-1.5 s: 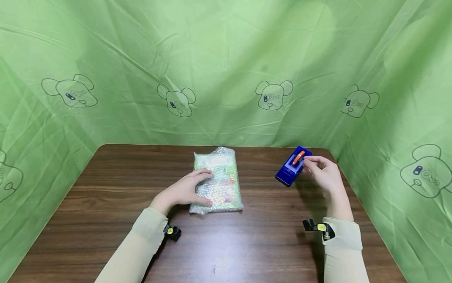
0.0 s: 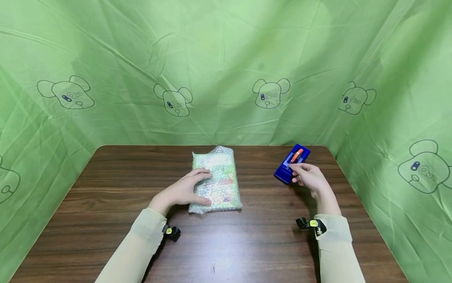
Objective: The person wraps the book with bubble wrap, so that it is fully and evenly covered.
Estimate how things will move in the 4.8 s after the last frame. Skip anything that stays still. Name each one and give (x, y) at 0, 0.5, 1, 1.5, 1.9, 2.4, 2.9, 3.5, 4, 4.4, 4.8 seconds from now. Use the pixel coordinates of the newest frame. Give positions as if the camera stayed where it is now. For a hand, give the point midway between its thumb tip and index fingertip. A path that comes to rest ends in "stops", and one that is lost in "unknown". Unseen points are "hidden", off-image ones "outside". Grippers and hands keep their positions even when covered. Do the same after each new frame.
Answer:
piece of clear adhesive tape: hidden hidden hidden hidden (290, 167) (287, 170) (285, 173) (285, 174) (285, 178) (283, 179) (282, 179)
right hand: (290, 166) (289, 164) (292, 164) (290, 167) (288, 169) (283, 173) (283, 175) (284, 178) (284, 182) stops

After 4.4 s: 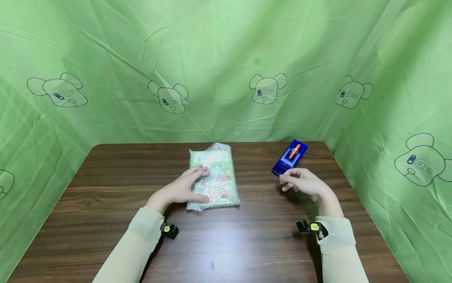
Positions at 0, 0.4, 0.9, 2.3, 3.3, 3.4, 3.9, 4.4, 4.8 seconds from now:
piece of clear adhesive tape: (280, 175) (279, 175) (278, 176) (254, 179) (224, 168) stops
right hand: (281, 181) (280, 181) (279, 180) (253, 181) (223, 172) (222, 171) (222, 173) (224, 174) (225, 171)

